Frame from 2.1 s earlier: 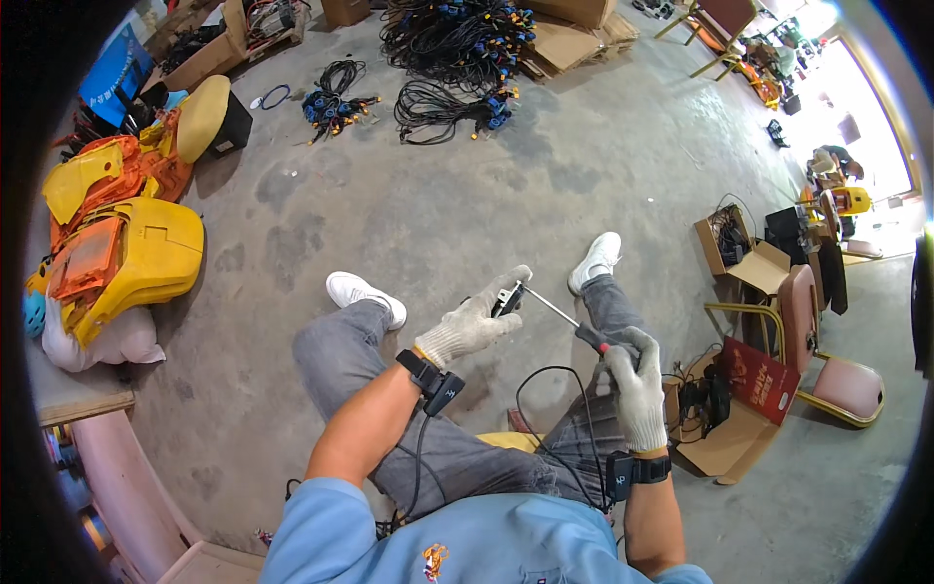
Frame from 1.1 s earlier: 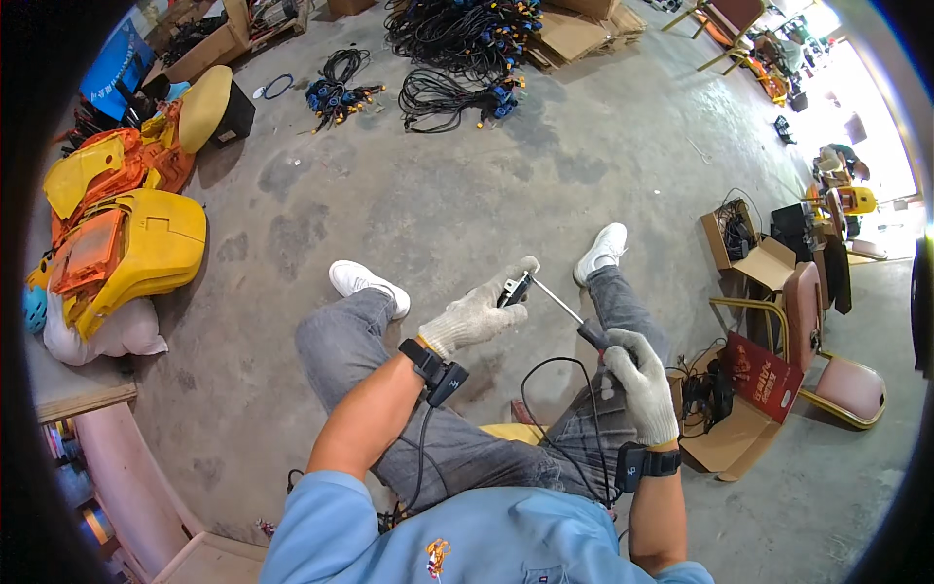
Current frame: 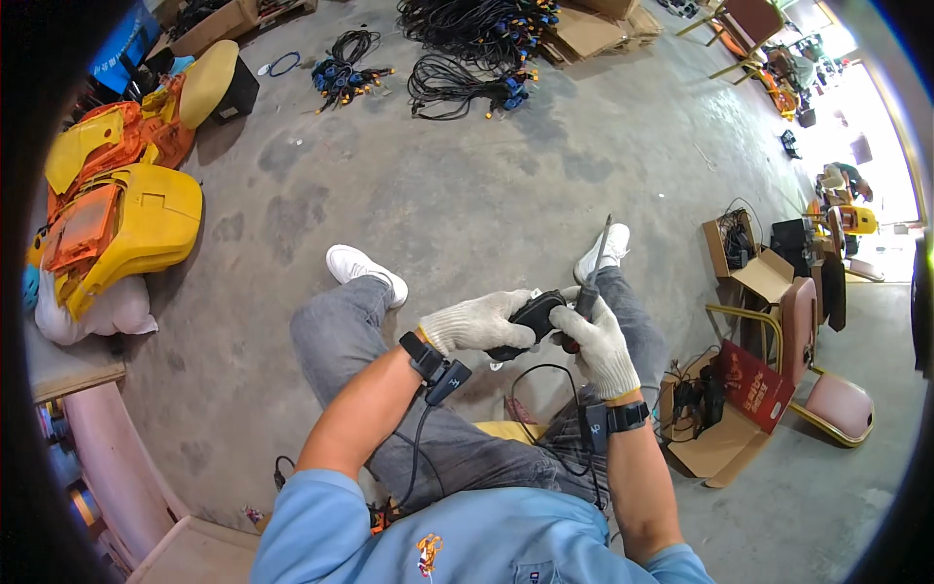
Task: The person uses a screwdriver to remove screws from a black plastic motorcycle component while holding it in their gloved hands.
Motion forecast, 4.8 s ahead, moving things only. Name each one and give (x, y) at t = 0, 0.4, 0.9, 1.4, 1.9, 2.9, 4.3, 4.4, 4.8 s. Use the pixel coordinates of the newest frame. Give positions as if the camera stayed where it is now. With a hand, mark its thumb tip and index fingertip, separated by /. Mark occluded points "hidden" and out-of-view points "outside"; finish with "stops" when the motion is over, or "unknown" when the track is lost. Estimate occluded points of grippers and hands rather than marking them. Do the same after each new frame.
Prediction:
black plastic motorcycle component with metal tabs: (528, 323) (554, 315) (536, 313) (484, 241) (474, 249) (458, 260) (481, 269) stops
screwdriver with black and red handle: (591, 285) (622, 292) (610, 280) (564, 289) (502, 371) (501, 355) (546, 339) (546, 341) (555, 342)
left hand: (530, 341)/(545, 320) (519, 271)/(521, 280) (540, 319)/(564, 289) (490, 244)/(494, 221) (468, 234)/(479, 233) (476, 267)/(468, 247) (489, 272)/(500, 263) stops
right hand: (556, 313)/(555, 300) (588, 304)/(592, 294) (572, 298)/(573, 284) (560, 282)/(550, 296) (497, 360)/(495, 373) (500, 354)/(499, 366) (553, 351)/(546, 344) (553, 355)/(546, 347) (562, 358)/(554, 350)

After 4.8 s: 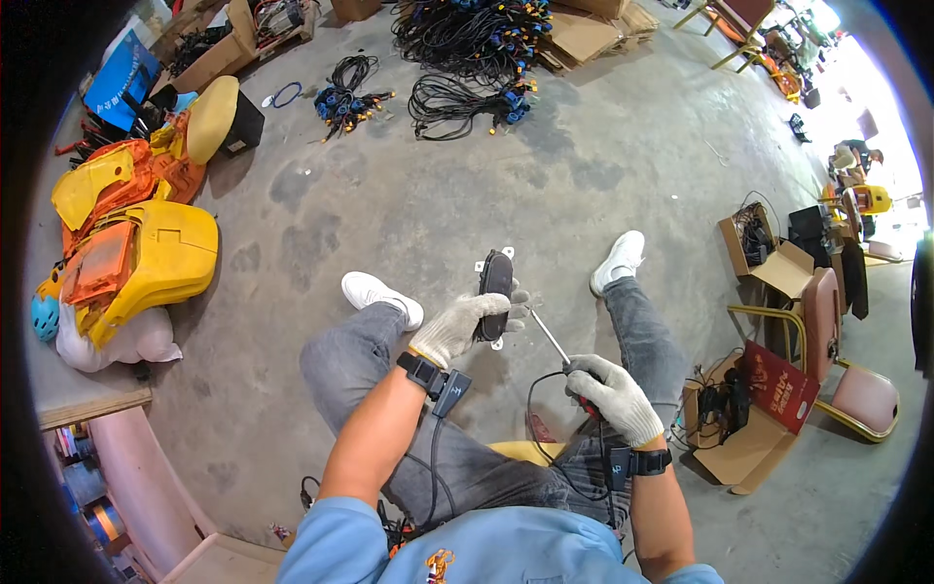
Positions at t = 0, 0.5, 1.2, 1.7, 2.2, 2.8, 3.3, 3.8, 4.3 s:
left hand: (503, 300)/(513, 288) (506, 308)/(515, 293) (512, 314)/(523, 293) (512, 314)/(522, 295) (513, 319)/(523, 296) stops

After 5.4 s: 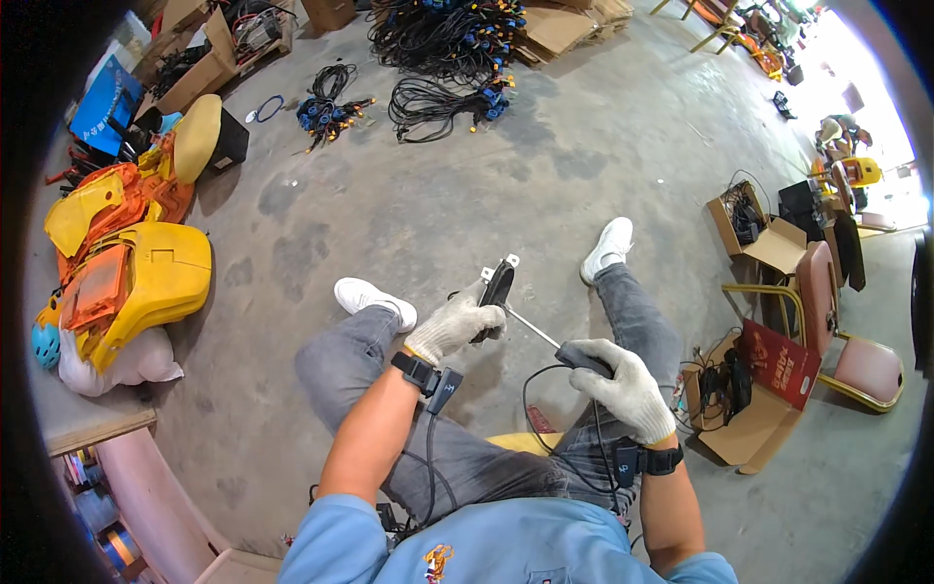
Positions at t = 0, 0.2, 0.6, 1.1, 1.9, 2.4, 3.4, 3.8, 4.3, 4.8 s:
screwdriver with black and red handle: (562, 349) (562, 343) (562, 341) (561, 339) (568, 322) (565, 321) (566, 321) (567, 322) (568, 323) (542, 323)
left hand: (502, 315)/(502, 307) (506, 320)/(505, 311) (508, 324)/(507, 313) (508, 322)/(505, 309) (505, 318)/(499, 305) (502, 317)/(495, 300) (503, 320)/(496, 297) (503, 322)/(499, 296) (504, 322)/(500, 295) (487, 319)/(484, 300)
right hand: (577, 375)/(572, 348) (577, 371)/(575, 343) (575, 370)/(573, 343) (581, 373)/(584, 336) (608, 340)/(624, 313) (604, 340)/(619, 316) (602, 341)/(621, 313) (606, 338)/(620, 319) (600, 345)/(614, 324) (584, 334)/(597, 321)

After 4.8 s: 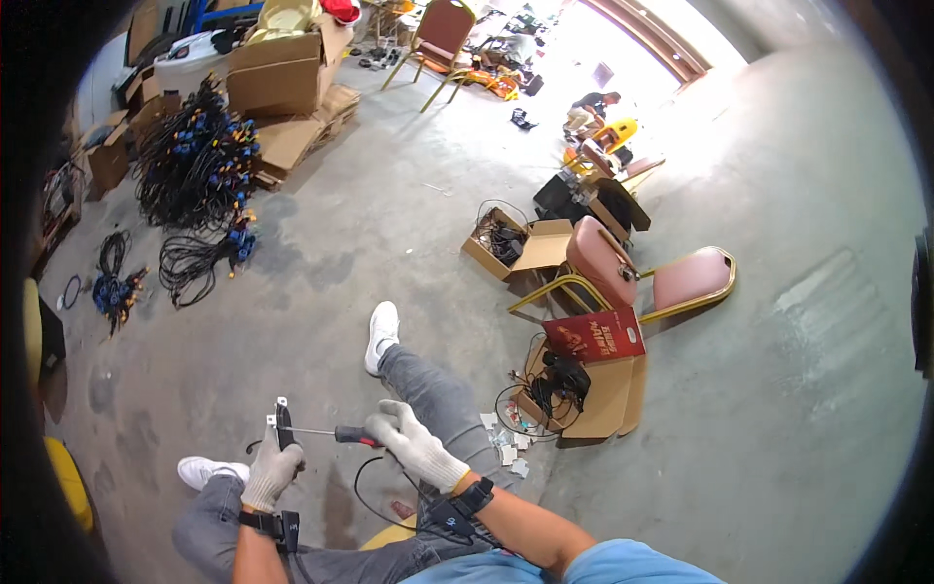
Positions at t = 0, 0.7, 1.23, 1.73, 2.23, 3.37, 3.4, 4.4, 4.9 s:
black plastic motorcycle component with metal tabs: (283, 431) (287, 430) (289, 432) (288, 432) (270, 420) (229, 428) (228, 429) (274, 426) (275, 425)
screwdriver with black and red handle: (337, 434) (341, 431) (341, 431) (340, 431) (347, 431) (353, 467) (352, 468) (369, 430) (373, 433)
left hand: (297, 450)/(289, 434) (299, 452)/(287, 427) (301, 450)/(291, 435) (301, 450)/(291, 434) (286, 438)/(276, 432) (241, 424)/(232, 408) (242, 422)/(232, 408) (286, 432)/(290, 411) (288, 433)/(292, 411)
right hand: (373, 427)/(384, 408) (371, 436)/(386, 414) (372, 439)/(382, 409) (373, 443)/(370, 418) (383, 435)/(376, 418) (349, 467)/(360, 469) (350, 466)/(360, 467) (400, 432)/(391, 421) (403, 437)/(395, 423)

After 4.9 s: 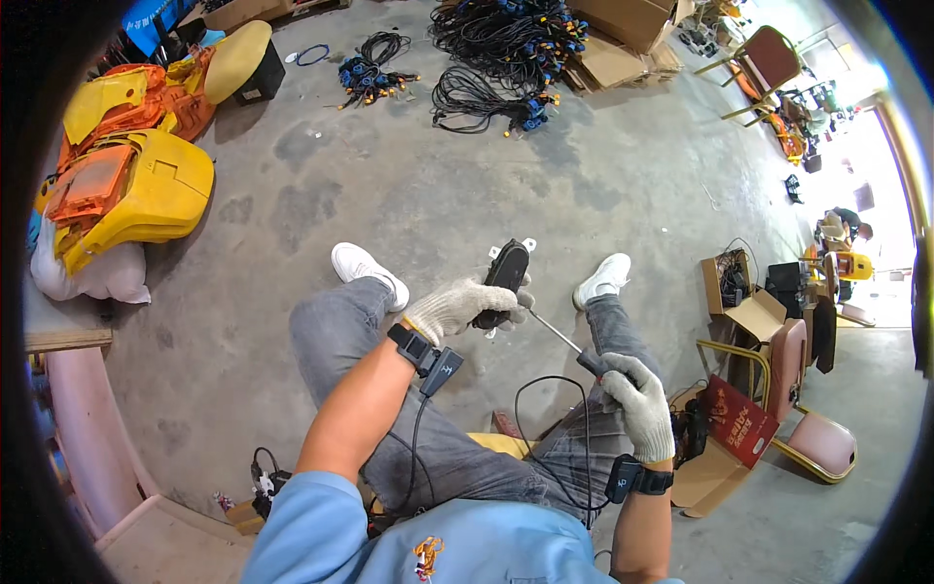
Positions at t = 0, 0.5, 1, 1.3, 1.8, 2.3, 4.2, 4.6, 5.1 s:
screwdriver with black and red handle: (582, 355) (579, 356) (581, 357) (579, 356) (578, 359) (570, 357) (563, 352) stops
left hand: (514, 299)/(523, 283) (514, 300)/(523, 288) (513, 301)/(521, 288) (513, 303)/(522, 289) (518, 308)/(527, 288) (508, 310)/(517, 294) (503, 268)/(518, 295) stops
right hand: (608, 378)/(604, 361) (605, 382)/(602, 363) (606, 383)/(603, 363) (606, 382)/(603, 363) (600, 383)/(601, 360) (588, 389)/(596, 363) stops

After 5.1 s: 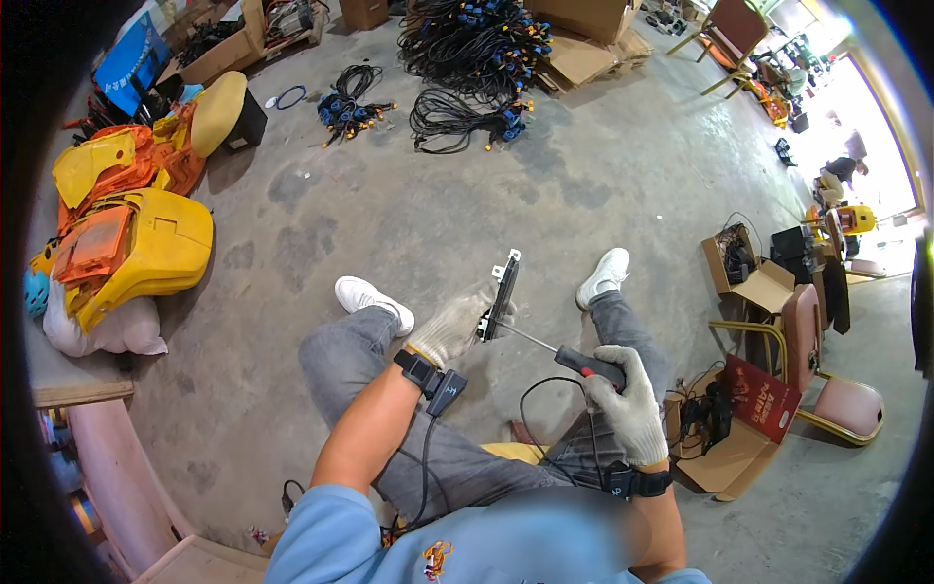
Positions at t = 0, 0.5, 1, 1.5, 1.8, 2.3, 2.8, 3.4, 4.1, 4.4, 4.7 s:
right hand: (591, 382)/(599, 355) (600, 370)/(609, 349) stops

